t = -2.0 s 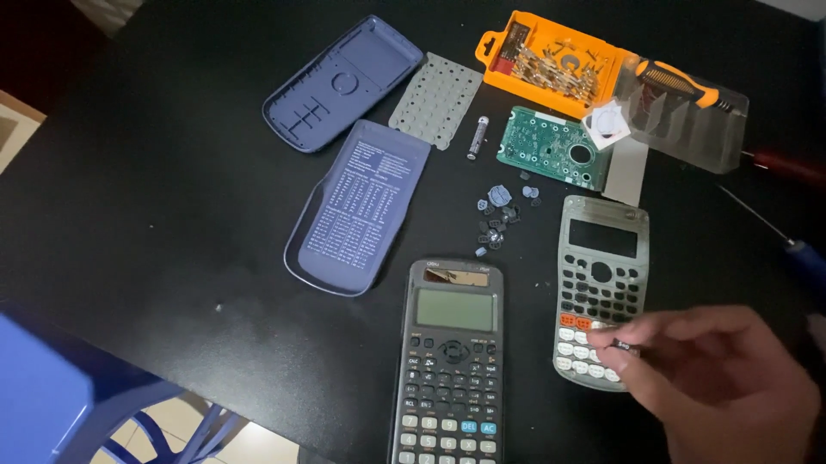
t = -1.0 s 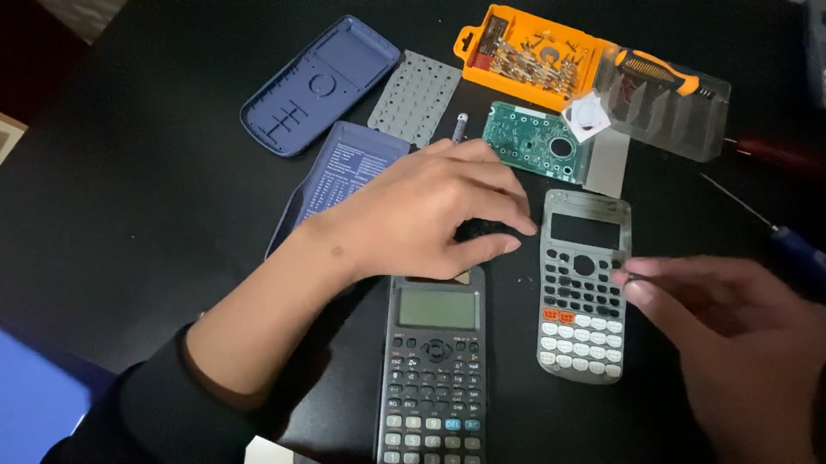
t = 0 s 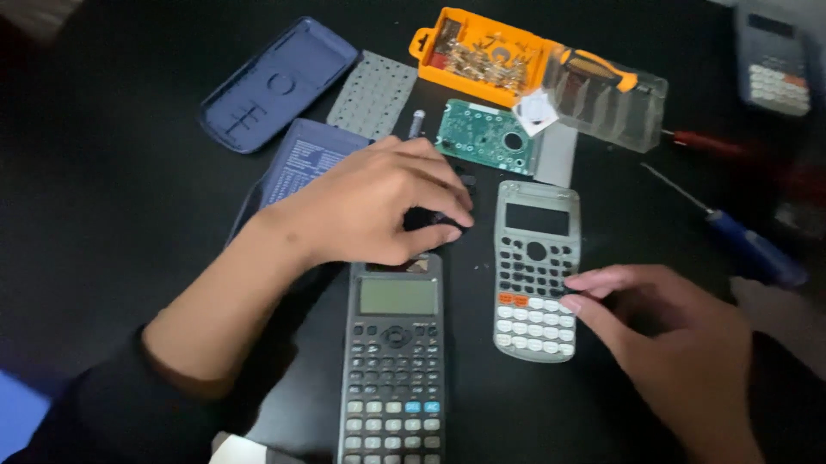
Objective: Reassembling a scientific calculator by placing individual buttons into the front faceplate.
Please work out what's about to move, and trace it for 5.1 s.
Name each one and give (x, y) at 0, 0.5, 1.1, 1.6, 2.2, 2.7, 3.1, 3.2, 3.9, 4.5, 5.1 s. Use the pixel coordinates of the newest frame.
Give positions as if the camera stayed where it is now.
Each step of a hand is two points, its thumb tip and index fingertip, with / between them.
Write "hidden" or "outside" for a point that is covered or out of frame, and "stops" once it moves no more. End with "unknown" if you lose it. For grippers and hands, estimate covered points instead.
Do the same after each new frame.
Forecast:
small black calculator button: (569, 291) (561, 283) (561, 281) (523, 285) (527, 282) (524, 284) hidden hidden hidden hidden hidden
left hand: (454, 239)/(470, 226) (453, 239)/(470, 228) (452, 239)/(470, 227) (454, 238)/(470, 228) (427, 197)/(461, 195) (425, 198)/(449, 188) (418, 209)/(443, 205) (419, 211)/(442, 205) (407, 218)/(442, 205) (403, 217)/(438, 187) (411, 212)/(450, 186)
right hand: (567, 307)/(577, 285) (564, 294)/(571, 270) (564, 293)/(567, 269) (522, 298)/(527, 271) (529, 293)/(532, 268) (529, 293)/(532, 273) (540, 288)/(539, 270) (543, 289)/(540, 271) (467, 227)/(464, 194) (462, 221)/(460, 183) (465, 241)/(466, 204)

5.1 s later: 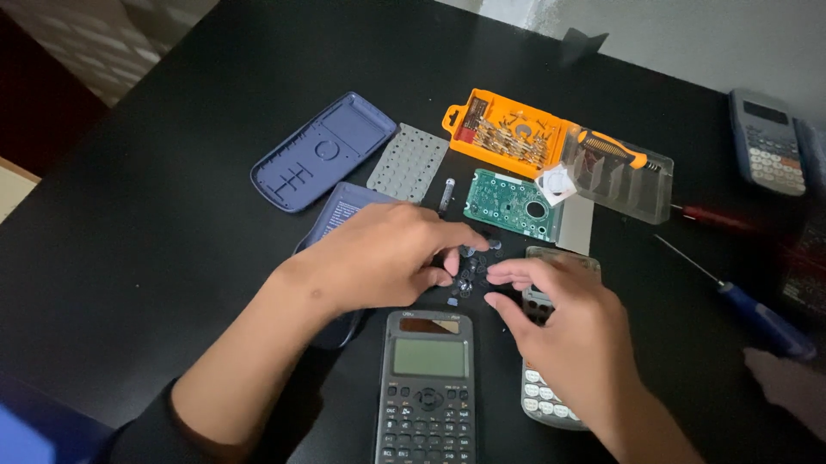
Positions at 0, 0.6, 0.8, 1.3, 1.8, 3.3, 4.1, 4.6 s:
left hand: (442, 275)/(479, 253) (438, 270)/(473, 263) (439, 271)/(473, 264) (435, 269)/(473, 263) (442, 274)/(474, 261) (462, 252)/(503, 228) (479, 260)/(508, 233) (479, 258)/(504, 214)
right hand: (491, 305)/(494, 271) (490, 297)/(495, 266) (495, 294)/(500, 267) (495, 307)/(492, 265) (481, 296)/(481, 271) (503, 266)/(507, 242) (518, 265)/(517, 243) (515, 273)/(516, 251)

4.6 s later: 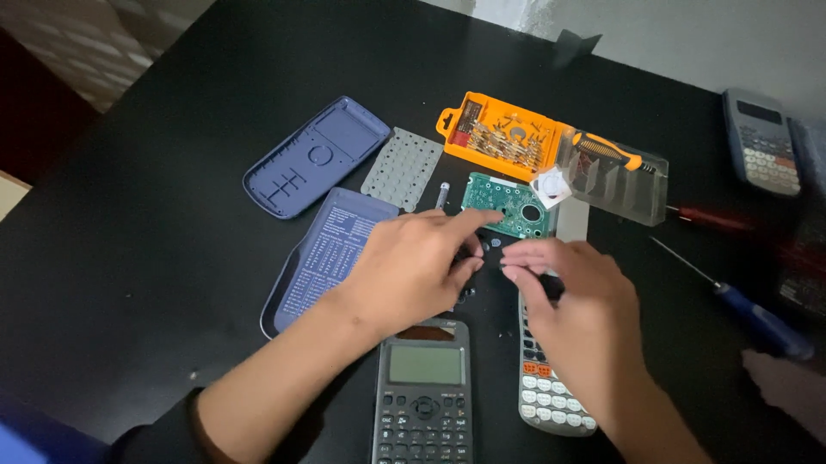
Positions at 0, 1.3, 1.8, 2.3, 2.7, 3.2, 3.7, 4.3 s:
small black calculator button: (503, 266) (544, 319) (550, 319) (676, 327) (645, 347) (596, 379) (590, 410) (595, 410)
small dark calculator button: hidden (509, 268) (506, 259) (507, 248) (510, 261) (508, 250) (490, 240) (493, 234)
left hand: (471, 263)/(496, 219) (494, 269)/(517, 207) (495, 258)/(513, 201) (489, 250)/(504, 188) (491, 270)/(507, 202) (491, 261)/(506, 199) (485, 253)/(498, 191) (484, 253)/(491, 181)
right hand: (508, 278)/(508, 256) (564, 288)/(573, 263) (566, 324)/(582, 299) (662, 379)/(653, 336) (607, 361)/(614, 323) (578, 385)/(598, 370) (591, 419)/(614, 400) (592, 419)/(620, 402)

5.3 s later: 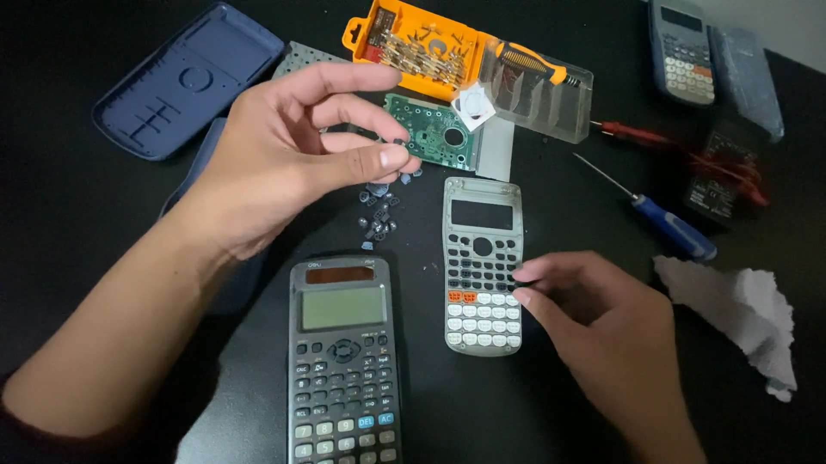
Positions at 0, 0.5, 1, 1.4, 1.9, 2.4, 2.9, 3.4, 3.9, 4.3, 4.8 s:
small dark calculator button: (404, 146) (405, 150) (411, 150) (415, 150) (432, 219) (448, 230) (458, 257) (454, 253) (542, 262) (522, 270) (524, 264)
left hand: (392, 165)/(399, 81) (397, 169)/(400, 88) (402, 170)/(401, 89) (405, 176)/(408, 95) (421, 232)/(448, 170) (428, 244)/(442, 195) (455, 268)/(439, 255) (470, 267)/(469, 236) (439, 205)/(423, 153) (426, 178)/(409, 131) (424, 178)/(407, 131)
right hand: (525, 299)/(521, 270) (529, 300)/(522, 273) (512, 296)/(514, 277) (531, 299)/(534, 270) (480, 260)/(489, 232) (457, 246)/(462, 233) (471, 267)/(480, 239) (475, 249)/(485, 220) (551, 278)/(547, 249) (532, 285)/(526, 256) (523, 270)/(518, 240)

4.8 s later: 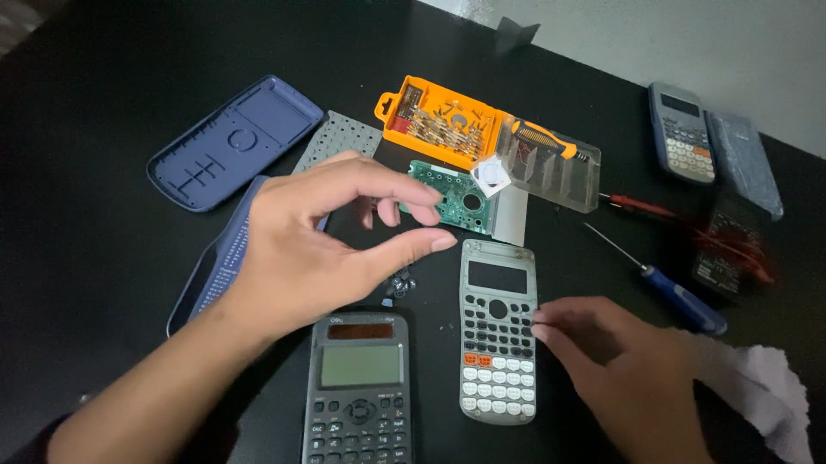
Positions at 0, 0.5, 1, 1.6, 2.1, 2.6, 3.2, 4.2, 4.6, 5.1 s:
small black oval button: hidden hidden hidden (426, 220) (490, 261) (490, 291) (499, 288) (562, 303) (553, 297) (538, 300)
left hand: (447, 243)/(434, 201) (446, 239)/(434, 204) (393, 229)/(411, 218) (384, 223)/(412, 218) (395, 233)/(419, 225) (396, 250)/(429, 243) (397, 253)/(430, 250) (404, 266)/(430, 250) stops
right hand: (532, 330)/(527, 299) (510, 314)/(508, 283) (492, 286)/(493, 254) (427, 236)/(432, 214) (466, 257)/(474, 240) (493, 269)/(502, 258) (511, 295)/(522, 285) (575, 306)/(580, 282) (563, 311)/(569, 290) (542, 312)/(549, 287)

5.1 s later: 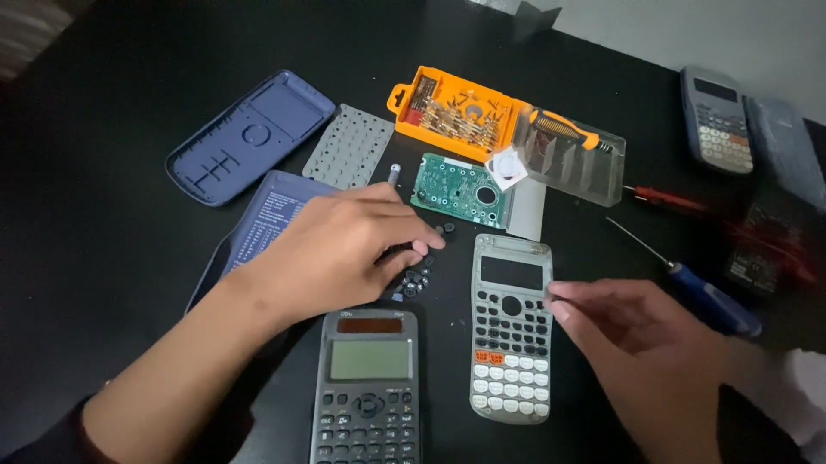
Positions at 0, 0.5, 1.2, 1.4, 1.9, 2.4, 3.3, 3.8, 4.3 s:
small black oval button: (552, 298) (508, 304) (485, 308) (486, 307) (485, 296) hidden hidden hidden hidden
small dark rounded button: hidden hidden hidden hidden hidden hidden (478, 279) (496, 303) (542, 286)
left hand: (413, 255)/(437, 247) (428, 245)/(445, 237) (429, 245)/(452, 229) (430, 244)/(452, 229) (432, 248)/(454, 235) (433, 253)/(465, 212) (464, 289)/(497, 218) (472, 291)/(495, 218) (394, 254)/(424, 240)
right hand: (557, 310)/(565, 285) (515, 320)/(529, 297) (487, 325)/(494, 293) (488, 326)/(493, 291) (489, 311)/(495, 287) (485, 313)/(488, 284) (512, 296)/(522, 272) (514, 304)/(521, 284) (542, 304)/(536, 292)

